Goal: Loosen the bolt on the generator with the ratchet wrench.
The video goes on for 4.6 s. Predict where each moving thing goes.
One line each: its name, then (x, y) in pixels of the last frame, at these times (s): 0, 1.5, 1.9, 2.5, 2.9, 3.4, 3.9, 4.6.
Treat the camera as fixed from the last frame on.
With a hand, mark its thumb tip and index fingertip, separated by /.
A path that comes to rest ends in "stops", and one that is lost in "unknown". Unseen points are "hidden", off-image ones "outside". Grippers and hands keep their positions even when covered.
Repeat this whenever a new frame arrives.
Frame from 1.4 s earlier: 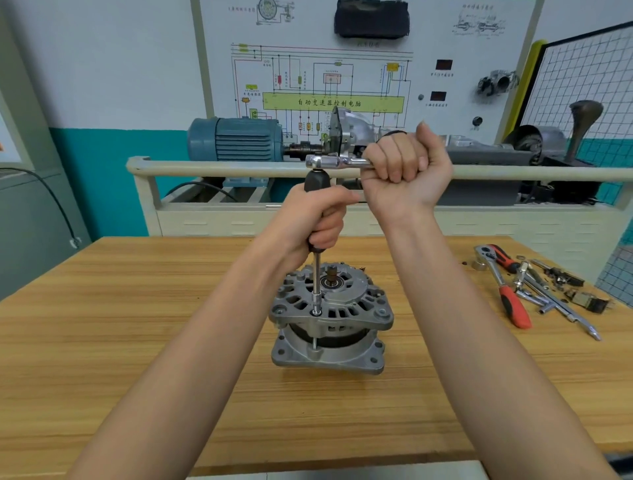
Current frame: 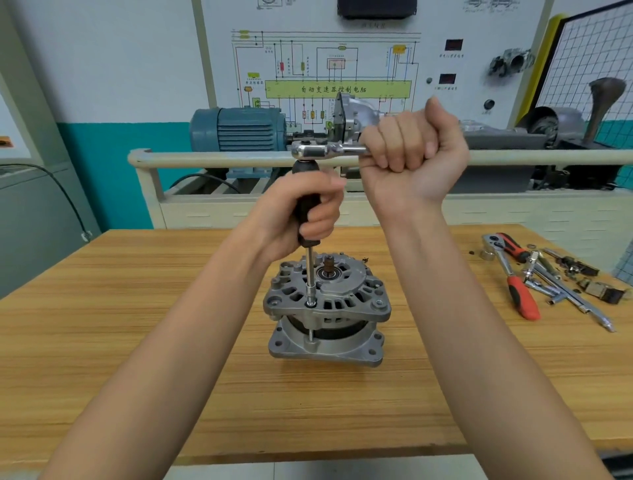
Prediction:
ratchet wrench with red handle: (356, 150) (358, 150) (359, 150) (355, 149) (363, 153) (358, 148) (353, 155) (372, 153)
left hand: (352, 189)/(320, 201) (348, 188)/(326, 193) (343, 182)/(322, 187) (351, 180)/(324, 192) (340, 179)/(322, 182) (347, 181)/(323, 191) (334, 171)/(319, 174) (351, 181)/(327, 191)
right hand: (420, 100)/(433, 155) (421, 105)/(432, 159) (411, 103)/(419, 163) (415, 109)/(426, 158) (409, 108)/(419, 169) (417, 105)/(431, 156) (361, 102)/(369, 143) (431, 118)/(441, 171)

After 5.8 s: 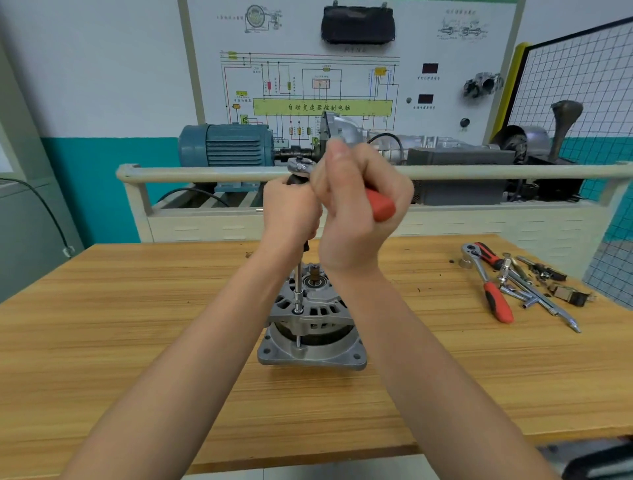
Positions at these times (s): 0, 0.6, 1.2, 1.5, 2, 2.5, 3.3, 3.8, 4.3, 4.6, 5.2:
ratchet wrench with red handle: (334, 181) (341, 169) (338, 170) (340, 170) (335, 172) (333, 168) (330, 166) (331, 166) (329, 166) (328, 170) (335, 168)
left hand: (321, 176)/(317, 185) (332, 195)/(305, 207) (327, 200)/(304, 203) (331, 201)/(298, 206) (327, 200)/(306, 201) (324, 194)/(294, 203) (327, 192)/(293, 202) (326, 196)/(301, 197) (321, 197)/(299, 200) stops
right hand: (332, 142)/(333, 177) (390, 135)/(404, 177) (385, 127)/(397, 182) (389, 132)/(403, 177) (357, 134)/(367, 193) (379, 130)/(391, 178) (379, 130)/(391, 172) (373, 126)/(383, 179) (368, 125)/(383, 181) (347, 132)/(367, 189) (372, 130)/(388, 188)

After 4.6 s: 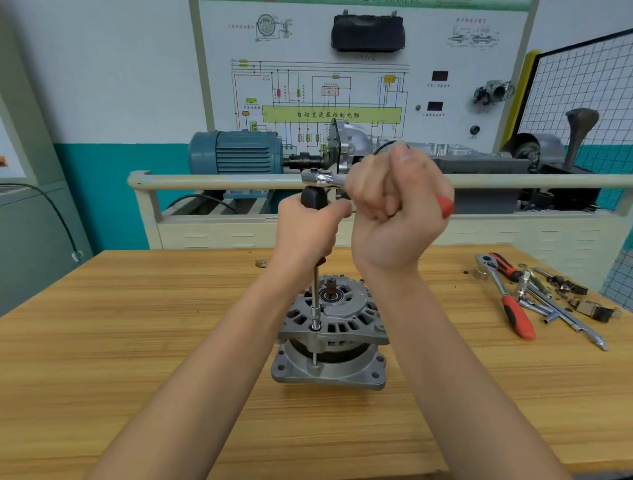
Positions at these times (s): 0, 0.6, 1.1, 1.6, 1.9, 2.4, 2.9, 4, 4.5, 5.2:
ratchet wrench with red handle: (358, 185) (364, 182) (363, 179) (359, 187) (360, 179) (348, 185) (369, 183) (357, 205) (357, 179) (361, 180)
left hand: (343, 212)/(322, 216) (344, 212)/(324, 215) (357, 212)/(325, 221) (342, 211)/(323, 217) (355, 207)/(331, 221) (333, 205)/(315, 213) (351, 209)/(326, 226) (345, 190)/(340, 202) (345, 207)/(317, 222) (355, 214)/(324, 227)
right hand: (379, 146)/(401, 206) (404, 143)/(422, 204) (418, 143)/(429, 188) (377, 148)/(388, 208) (414, 143)/(425, 187) (360, 146)/(373, 199) (422, 149)/(435, 202) (353, 164)/(356, 210) (407, 142)/(426, 189) (417, 142)/(432, 191)

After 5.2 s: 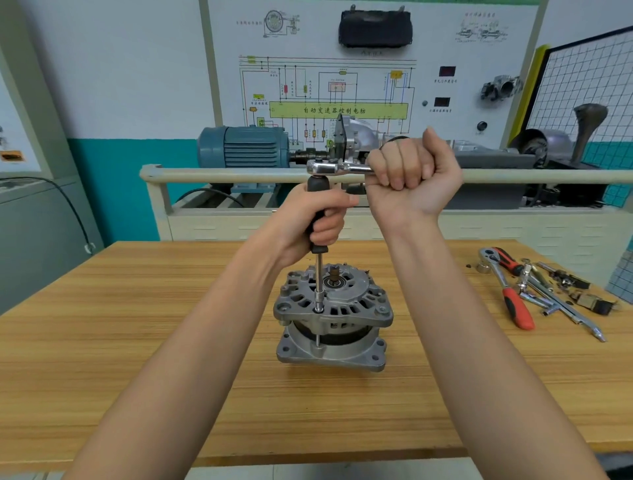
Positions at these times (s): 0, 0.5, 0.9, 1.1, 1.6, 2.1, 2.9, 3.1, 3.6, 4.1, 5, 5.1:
ratchet wrench with red handle: (363, 169) (357, 173) (363, 170) (346, 181) (356, 169) (362, 173) (358, 177) (362, 170) (362, 180) (362, 168) stops
left hand: (358, 201)/(327, 212) (346, 200)/(329, 201) (350, 204)/(327, 206) (341, 184)/(339, 201) (354, 200)/(319, 210) (351, 199)/(331, 199) (342, 200)/(331, 201) (351, 201)/(327, 206) (352, 198)/(339, 209) (358, 193)/(338, 206) (356, 194)/(319, 210) (349, 194)/(313, 208)
right hand: (416, 133)/(430, 178) (372, 133)/(383, 186) (407, 132)/(418, 184) (340, 142)/(344, 195) (413, 132)/(423, 178) (379, 135)/(387, 189) (369, 140)/(378, 189) (407, 129)/(421, 181) (373, 146)/(379, 202) (415, 133)/(427, 177) (420, 137)/(432, 181) (410, 134)/(424, 186)

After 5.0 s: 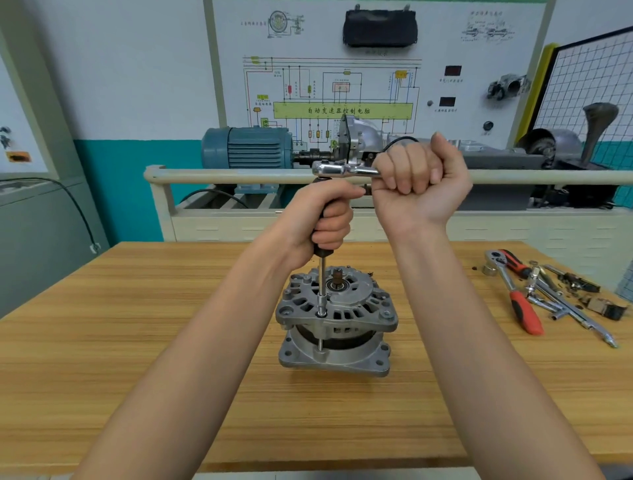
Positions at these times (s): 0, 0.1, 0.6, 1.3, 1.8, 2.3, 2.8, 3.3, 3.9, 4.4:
ratchet wrench with red handle: (369, 171) (367, 173) (362, 170) (350, 179) (375, 174) (377, 174) (365, 185) (380, 173) (366, 175) (376, 174)
left hand: (359, 196)/(322, 213) (352, 196)/(316, 211) (345, 197)/(326, 212) (339, 202)/(317, 212) (359, 203)/(327, 217) (361, 210)/(346, 219) (354, 191)/(340, 205) (359, 200)/(340, 215) (356, 202)/(331, 216) (361, 205)/(332, 210)
right hand: (426, 137)/(438, 183) (415, 134)/(430, 188) (413, 129)/(427, 181) (359, 138)/(379, 199) (431, 138)/(441, 187) (423, 135)/(440, 195) (369, 143)/(375, 196) (434, 138)/(448, 187) (397, 135)/(419, 194) (416, 136)/(427, 194)

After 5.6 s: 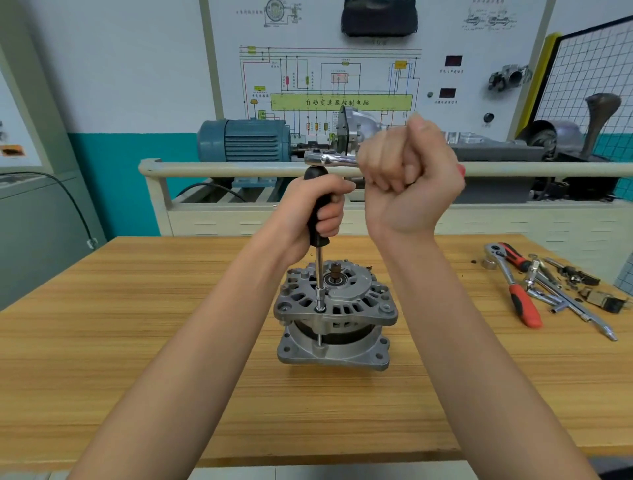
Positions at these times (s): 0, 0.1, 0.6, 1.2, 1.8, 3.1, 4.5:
left hand: (355, 192)/(330, 200) (355, 191)/(330, 202) (341, 192)/(329, 194) (360, 205)/(330, 206) (368, 193)/(348, 203) (351, 194)/(327, 202) (363, 187)/(342, 201)
right hand: (392, 119)/(406, 175) (410, 119)/(426, 173) (361, 129)/(378, 175) (422, 125)/(434, 173) (416, 114)/(430, 176) (417, 123)/(435, 182) (430, 127)/(444, 178)

